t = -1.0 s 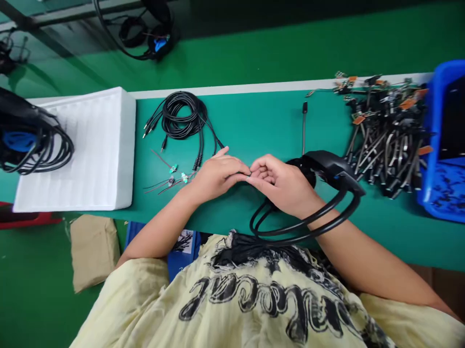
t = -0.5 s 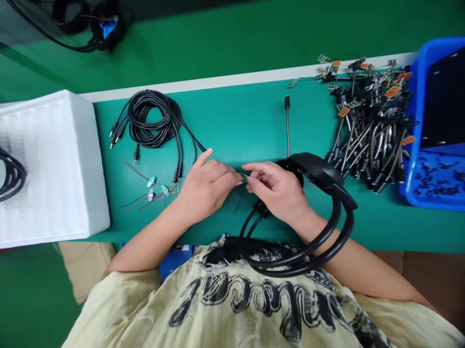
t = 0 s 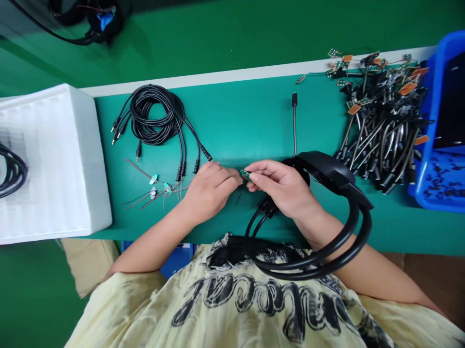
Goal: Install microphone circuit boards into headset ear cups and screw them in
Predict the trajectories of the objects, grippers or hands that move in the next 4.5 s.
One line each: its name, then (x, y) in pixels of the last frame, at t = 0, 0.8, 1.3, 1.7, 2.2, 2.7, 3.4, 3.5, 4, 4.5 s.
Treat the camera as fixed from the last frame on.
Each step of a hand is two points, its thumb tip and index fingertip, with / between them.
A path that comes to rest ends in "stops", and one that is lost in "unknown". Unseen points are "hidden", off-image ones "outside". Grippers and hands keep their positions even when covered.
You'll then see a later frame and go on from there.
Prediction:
black headset with blue ear cup and microphone: (320, 198) (320, 198) (320, 198) (320, 198) (320, 198) (304, 203) (302, 201) (299, 199) (289, 192) (288, 188)
small green circuit board with wires: (245, 175) (250, 167) (256, 167) (264, 174) (274, 183) (285, 192) hidden hidden hidden hidden
left hand: (233, 184)/(241, 184) (239, 176)/(241, 176) (257, 186)/(251, 170) (272, 210)/(273, 197) (286, 237)/(294, 227) (282, 202)/(287, 190) (307, 188)/(288, 184) (304, 184)/(285, 182) (294, 181)/(295, 171) (293, 180)/(297, 172)
right hand: (248, 176)/(245, 171) (255, 163)/(252, 161) (257, 168)/(254, 161) (272, 197)/(274, 196) (294, 225)/(294, 223) (296, 201)/(278, 191) (298, 200)/(302, 182) (298, 195)/(299, 177) (301, 192)/(301, 170) (299, 190)/(302, 168)

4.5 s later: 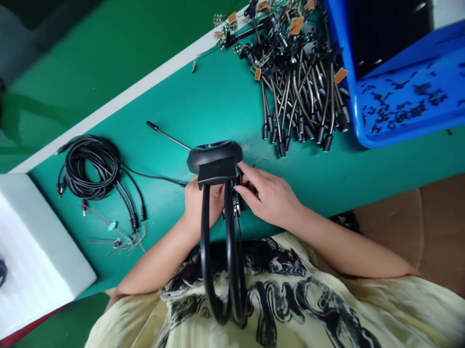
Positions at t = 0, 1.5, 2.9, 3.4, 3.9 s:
black headset with blue ear cup and microphone: (219, 193) (206, 187) (209, 201) (208, 202) (206, 206)

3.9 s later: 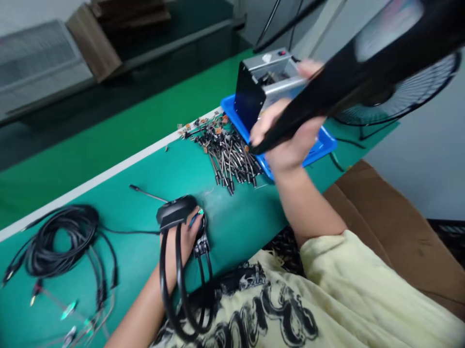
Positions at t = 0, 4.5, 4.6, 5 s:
black headset with blue ear cup and microphone: (182, 246) (183, 244) (186, 242) (194, 236)

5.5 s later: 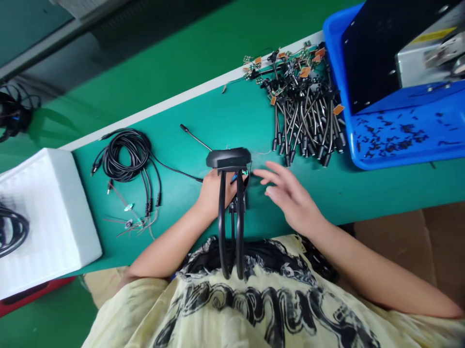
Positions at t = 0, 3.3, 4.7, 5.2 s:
black headset with blue ear cup and microphone: (230, 191) (238, 172) hidden (93, 48)
coiled black cable: (129, 152) (129, 152) (96, 70) (99, 76)
left hand: (245, 176)/(239, 168) (229, 177)/(228, 142) (50, 51)/(45, 58) outside
right hand: (264, 185)/(259, 163) (229, 151)/(232, 153) unknown

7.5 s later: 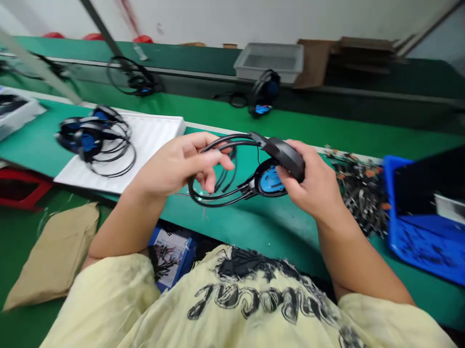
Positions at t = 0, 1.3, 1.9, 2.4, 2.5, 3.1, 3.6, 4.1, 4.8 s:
black headset with blue ear cup: (254, 169) (291, 201) (286, 201) (280, 202) (286, 197) (294, 195) (298, 195) (307, 189) (307, 189)
gooseneck microphone with circuit board: hidden hidden hidden hidden hidden (377, 193) (372, 187) (355, 202) (332, 206)
left hand: (220, 148)/(229, 151) (266, 197)/(269, 191) (274, 174)/(276, 170) (275, 224)/(288, 213) (283, 218)/(288, 214) (286, 207)/(290, 209) (292, 203)/(296, 202) (330, 192)/(336, 181) (329, 191)/(337, 186)
right hand: (277, 171)/(285, 141) (295, 238)/(295, 230) (295, 239)/(295, 230) (347, 212)/(345, 203) (365, 199)/(371, 194) (379, 195)/(373, 187) (376, 192)/(368, 186) (352, 198)/(348, 192) (349, 182)/(353, 174)

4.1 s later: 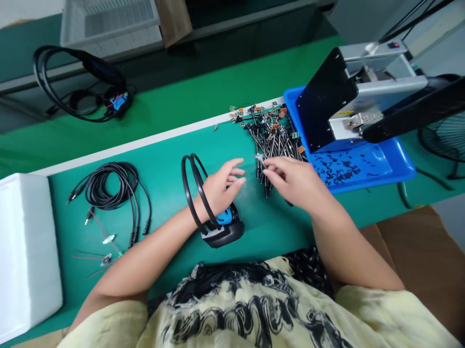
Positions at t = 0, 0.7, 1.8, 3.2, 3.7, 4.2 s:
gooseneck microphone with circuit board: (270, 174) (256, 187) (255, 165) (257, 171) (254, 174) (246, 177)
left hand: (242, 181)/(244, 162) (247, 173)/(252, 161) (262, 135)/(264, 136) (265, 141)/(268, 142) (265, 143)/(268, 142) (262, 142)/(263, 140)
right hand: (266, 172)/(261, 165) (261, 149)/(261, 138) (274, 141)/(273, 134) (268, 142)/(270, 137) (272, 143)/(271, 135) (272, 146)/(268, 133)

